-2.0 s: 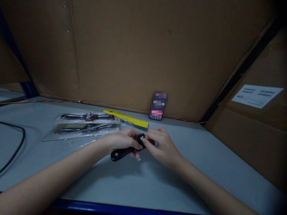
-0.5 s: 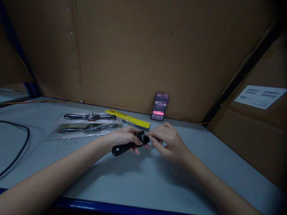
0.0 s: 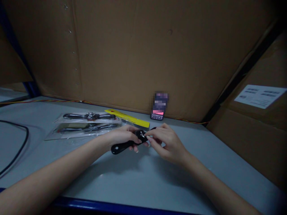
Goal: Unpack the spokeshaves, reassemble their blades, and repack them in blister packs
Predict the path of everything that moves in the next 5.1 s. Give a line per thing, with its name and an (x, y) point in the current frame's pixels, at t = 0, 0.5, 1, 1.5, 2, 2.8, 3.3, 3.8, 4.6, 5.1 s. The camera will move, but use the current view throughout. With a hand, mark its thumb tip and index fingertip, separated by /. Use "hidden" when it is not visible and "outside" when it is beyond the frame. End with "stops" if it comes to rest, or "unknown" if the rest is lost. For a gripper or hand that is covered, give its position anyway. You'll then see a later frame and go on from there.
left hand: (143, 144)/(147, 141) (142, 143)/(146, 141) (143, 142)/(146, 141) (145, 146)/(147, 143) (145, 147)/(148, 144) (145, 145)/(146, 142) (146, 146)/(147, 144) (148, 144)/(152, 136) (141, 150)/(143, 148) (143, 140)/(136, 146)
right hand: (149, 141)/(144, 139) (149, 139)/(145, 139) (149, 139)/(143, 135) (144, 140)/(145, 139) (148, 136)/(148, 140) (146, 139)/(143, 136) (145, 137)/(147, 140) (148, 135)/(149, 133) (141, 153)/(139, 138) (142, 147)/(147, 136)

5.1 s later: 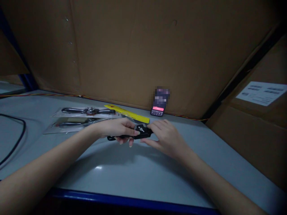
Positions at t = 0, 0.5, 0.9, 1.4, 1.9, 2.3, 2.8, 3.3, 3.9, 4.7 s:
black spokeshave: (143, 132) (139, 141) (138, 137) (139, 140) (140, 141) (138, 138) (139, 140) (140, 140) (139, 137) (140, 137)
left hand: (143, 135)/(135, 140) (139, 143)/(131, 149) (139, 141)/(132, 144) (139, 143)/(131, 146) (141, 145)/(132, 146) (138, 142)/(131, 145) (139, 144)/(135, 147) (138, 144)/(135, 147) (138, 141)/(133, 144) (139, 141)/(133, 144)
right hand: (142, 142)/(146, 131) (140, 152)/(148, 149) (142, 141)/(144, 132) (142, 139)/(135, 135) (144, 138)/(136, 137) (142, 149)/(138, 127) (140, 153)/(136, 137) (141, 149)/(136, 136) (142, 146)/(144, 138) (140, 150)/(137, 130)

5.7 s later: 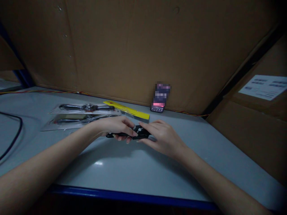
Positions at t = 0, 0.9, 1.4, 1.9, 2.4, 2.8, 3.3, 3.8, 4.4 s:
black spokeshave: (140, 133) (141, 131) (145, 128) (153, 114) (149, 124) (142, 137) (137, 134) (135, 126) (134, 131)
clear plastic blister shell: hidden (94, 128) (94, 128) (94, 128) (91, 139) (120, 145) (131, 141) (130, 135) (131, 140)
left hand: (139, 137)/(135, 140) (143, 135)/(141, 140) (143, 133)/(144, 127) (98, 125)/(98, 115) (111, 125)/(116, 119) (140, 125)/(140, 134) (136, 140)/(140, 132) (137, 124)/(138, 123) (140, 133)/(141, 128)
right hand: (140, 141)/(139, 125) (144, 128)/(146, 132) (143, 135)/(143, 122) (155, 118)/(154, 115) (149, 126)/(148, 124) (144, 144)/(139, 139) (145, 129)/(143, 124) (159, 109)/(156, 108) (145, 135)/(144, 127)

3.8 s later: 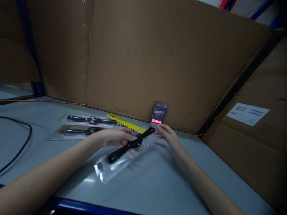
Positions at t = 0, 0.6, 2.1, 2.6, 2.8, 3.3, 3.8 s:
black spokeshave: (135, 142) (135, 146) (148, 132) (138, 137) (140, 136) (139, 137) (139, 139)
clear plastic blister shell: (131, 149) (131, 155) (127, 132) (135, 139) (137, 139) (137, 141) (137, 142)
left hand: (137, 140)/(138, 138) (140, 148)/(141, 143) (129, 118)/(132, 121) (141, 127)/(142, 130) (141, 127)/(145, 134) (144, 134)/(143, 132) (143, 137)/(142, 130)
right hand: (157, 127)/(155, 126) (144, 151)/(144, 143) (148, 137)/(151, 138) (140, 140)/(142, 140) (141, 139)/(145, 139) (144, 140)/(151, 142) (142, 139)/(142, 135)

